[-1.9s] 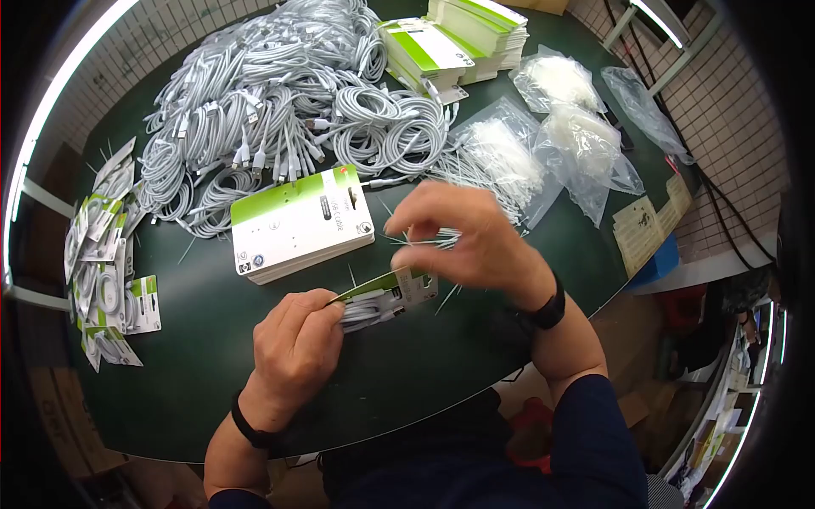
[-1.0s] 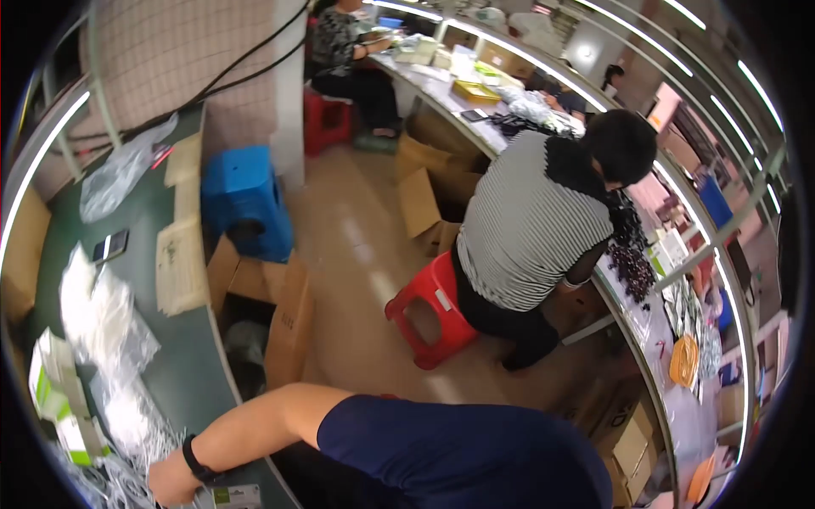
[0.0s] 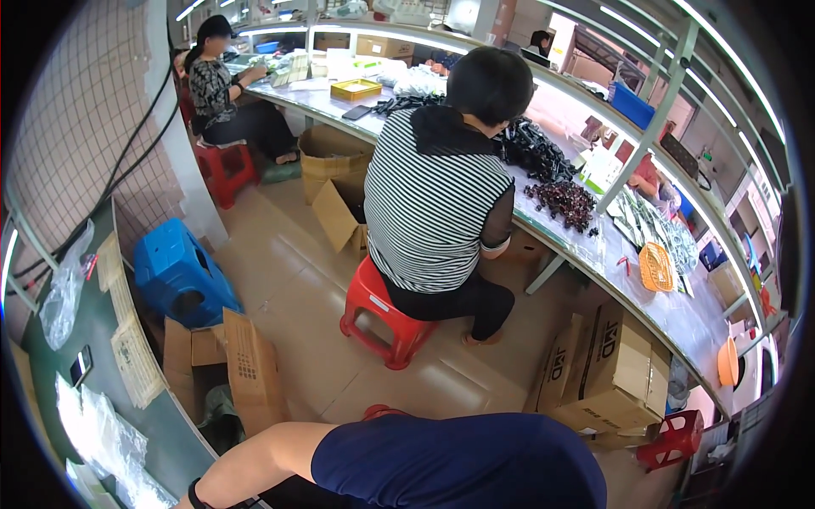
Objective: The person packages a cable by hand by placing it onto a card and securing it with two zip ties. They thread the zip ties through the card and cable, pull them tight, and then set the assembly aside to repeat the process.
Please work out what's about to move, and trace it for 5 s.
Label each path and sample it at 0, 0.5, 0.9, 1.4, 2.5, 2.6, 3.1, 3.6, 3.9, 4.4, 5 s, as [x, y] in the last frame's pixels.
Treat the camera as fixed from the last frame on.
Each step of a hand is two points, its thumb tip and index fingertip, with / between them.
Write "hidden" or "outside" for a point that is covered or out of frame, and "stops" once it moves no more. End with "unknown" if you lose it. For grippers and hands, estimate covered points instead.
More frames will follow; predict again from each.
right hand: outside outside outside outside [180, 505]/[183, 506] outside unknown

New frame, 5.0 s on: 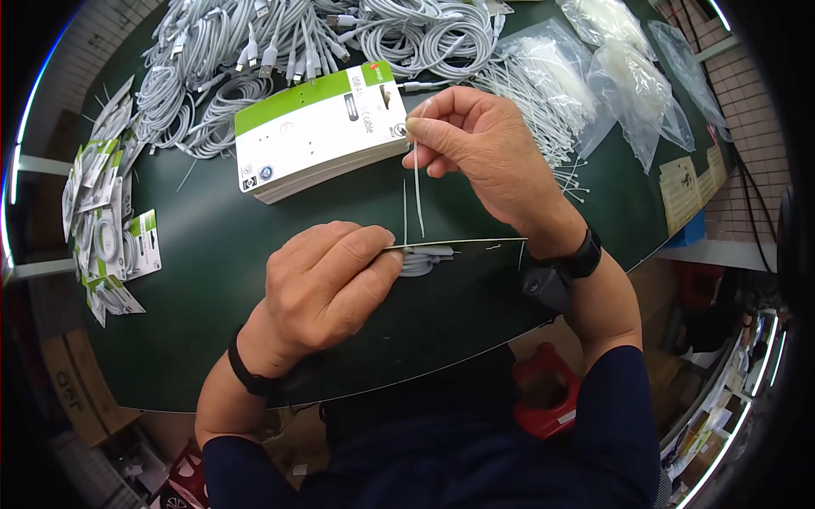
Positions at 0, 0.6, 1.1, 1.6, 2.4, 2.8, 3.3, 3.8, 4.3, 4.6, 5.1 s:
green and white card with coiled cable: [430, 253] [430, 251] [432, 260] [430, 257] [434, 246] [417, 232] [394, 244] [399, 250] [409, 267] stops
white zip tie: [416, 168] [405, 177] [400, 189] [410, 260] [404, 236] [382, 188] [369, 170] [373, 191] [385, 198] [389, 205] [394, 203]
left hand: [385, 266]/[391, 252] [381, 260]/[384, 256] [387, 268]/[389, 260] [386, 267]/[388, 259] [377, 254]/[384, 253] [362, 242]/[364, 225] [359, 234]/[364, 212] [375, 241]/[379, 220] [376, 247]/[380, 234] [382, 252]/[386, 239] [385, 257]/[389, 245]
right hand: [412, 121]/[408, 126] [401, 138]/[401, 142] [393, 151]/[393, 156] [394, 218]/[398, 214] [407, 218]/[396, 207] [457, 123]/[461, 99] [406, 213]/[392, 200] [391, 222]/[377, 180] [385, 200]/[390, 193] [383, 189]/[390, 184] [385, 180]/[395, 177]

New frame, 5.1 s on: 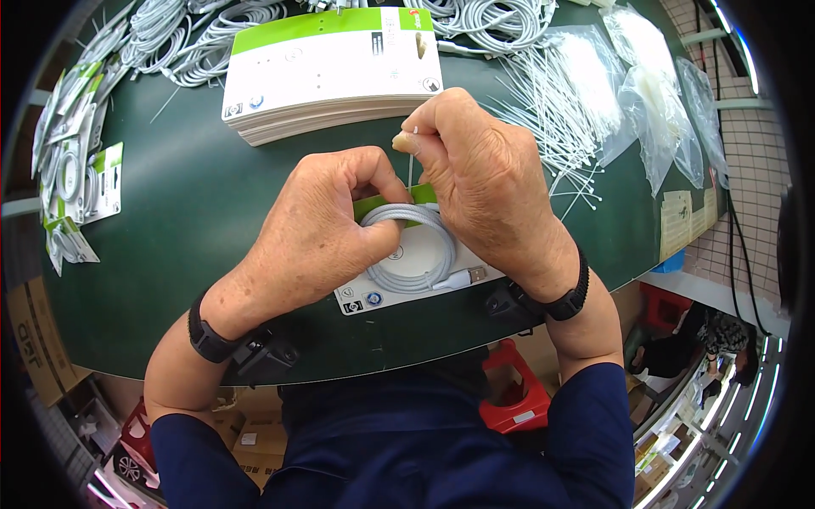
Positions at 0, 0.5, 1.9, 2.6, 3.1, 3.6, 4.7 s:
green and white card with coiled cable: [415, 248] [413, 247] [397, 211] [394, 208] [393, 211] [397, 223] [484, 254]
white zip tie: [411, 165] [410, 159] [411, 199] [401, 198] [399, 198] [390, 200] hidden
left hand: [384, 227]/[391, 214] [383, 223]/[392, 211] [350, 196]/[382, 169] [345, 194]/[376, 168] [346, 195]/[378, 169] [359, 203]/[387, 180] [416, 256]/[429, 256]
right hand: [405, 138]/[420, 136] [408, 129]/[422, 125] [430, 230]/[420, 230] [417, 236]/[412, 244] [415, 232]/[410, 241] [406, 231]/[395, 230] [434, 207]/[438, 206]

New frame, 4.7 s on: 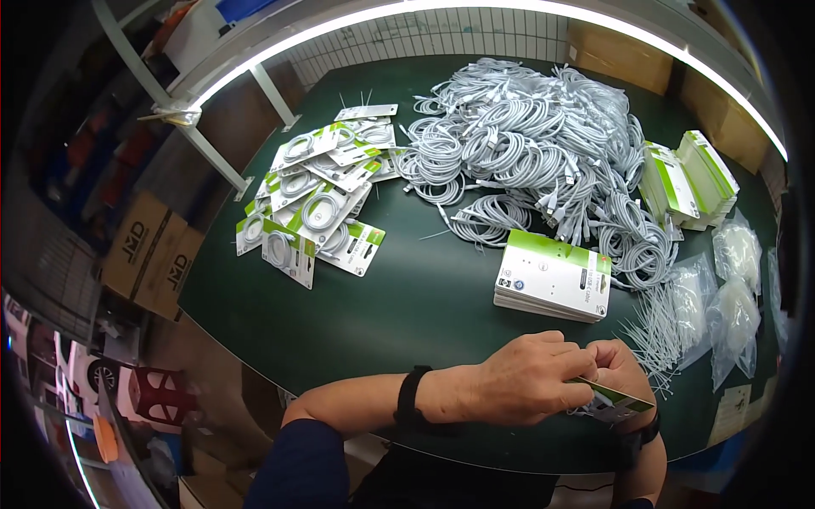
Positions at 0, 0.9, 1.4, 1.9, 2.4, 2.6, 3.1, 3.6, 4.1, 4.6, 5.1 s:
green and white card with coiled cable: [601, 400] [578, 393] [569, 398] [573, 380] [566, 356] [565, 356] [563, 359] [574, 339] [572, 316] [566, 325] [568, 334]
left hand: [571, 395]/[579, 395] [550, 392]/[582, 388] [545, 401]/[569, 387] [551, 376]/[565, 370] [544, 350]/[571, 334] [541, 349]/[564, 336] [546, 350]/[566, 338] [546, 322]/[561, 281] [556, 306]/[532, 264] [560, 329]/[557, 308] [557, 338]/[556, 320]
right hand: [580, 378]/[581, 379] [581, 345]/[584, 352] [575, 342]/[576, 349] [592, 332]/[594, 339] [582, 359]/[591, 347] [582, 354]/[590, 346] [578, 355]/[586, 346] [593, 343]/[611, 321] [601, 334]/[623, 306] [602, 337]/[626, 315] [591, 344]/[601, 319]

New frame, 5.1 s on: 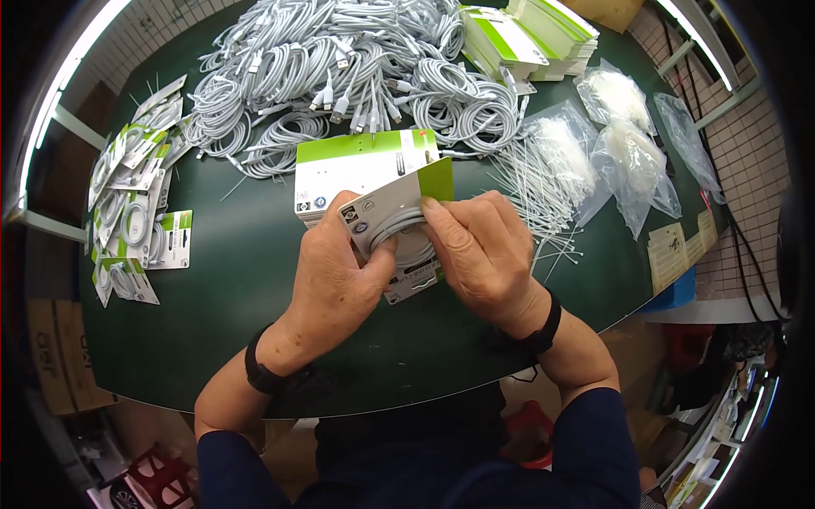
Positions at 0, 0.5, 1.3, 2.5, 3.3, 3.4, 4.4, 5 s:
green and white card with coiled cable: [400, 232] [410, 223] [339, 155] [357, 190] [362, 183] [360, 183] [379, 199] [424, 319]
white zip tie: hidden hidden hidden hidden [479, 209] [478, 211] [485, 285] [520, 301]
left hand: [392, 240]/[381, 220] [396, 232]/[390, 207] [288, 170]/[298, 135] [336, 218]/[339, 166] [374, 224]/[354, 219] [373, 224]/[353, 219] [391, 251]/[386, 240] [437, 331]/[437, 320]
right hand: [439, 232]/[429, 200] [433, 227]/[406, 200] [519, 179]/[529, 178] [533, 184]/[537, 185] [476, 201]/[473, 195] [477, 203]/[475, 197] [439, 270]/[446, 258] [463, 328]/[459, 309]

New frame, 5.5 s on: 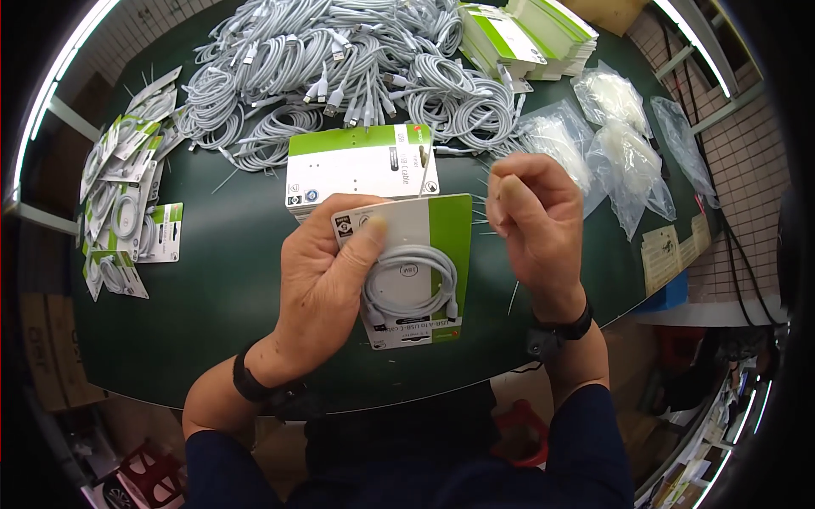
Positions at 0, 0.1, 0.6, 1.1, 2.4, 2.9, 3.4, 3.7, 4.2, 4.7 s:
green and white card with coiled cable: [410, 271] [402, 265] [402, 263] [407, 257] [397, 240] [394, 240] [373, 247] [373, 233] [353, 236] [406, 252]
white zip tie: hidden hidden hidden hidden [402, 278] [385, 296] hidden hidden hidden [432, 237]
left hand: [382, 225]/[395, 209] [371, 209]/[387, 197] [377, 208]/[393, 197] [400, 229]/[408, 213] [378, 225]/[387, 200] [378, 228]/[387, 205] [342, 217]/[349, 201] [337, 210]/[335, 210] [323, 206]/[328, 190] [391, 251]/[397, 216]
right hand: [484, 205]/[486, 185] [466, 239]/[478, 205] [420, 254]/[407, 250] [419, 234]/[432, 232] [423, 295]/[438, 297] [399, 305]/[401, 291] [377, 296]/[380, 282] [359, 245]/[373, 239] [360, 233]/[360, 219] [432, 276]/[423, 275]

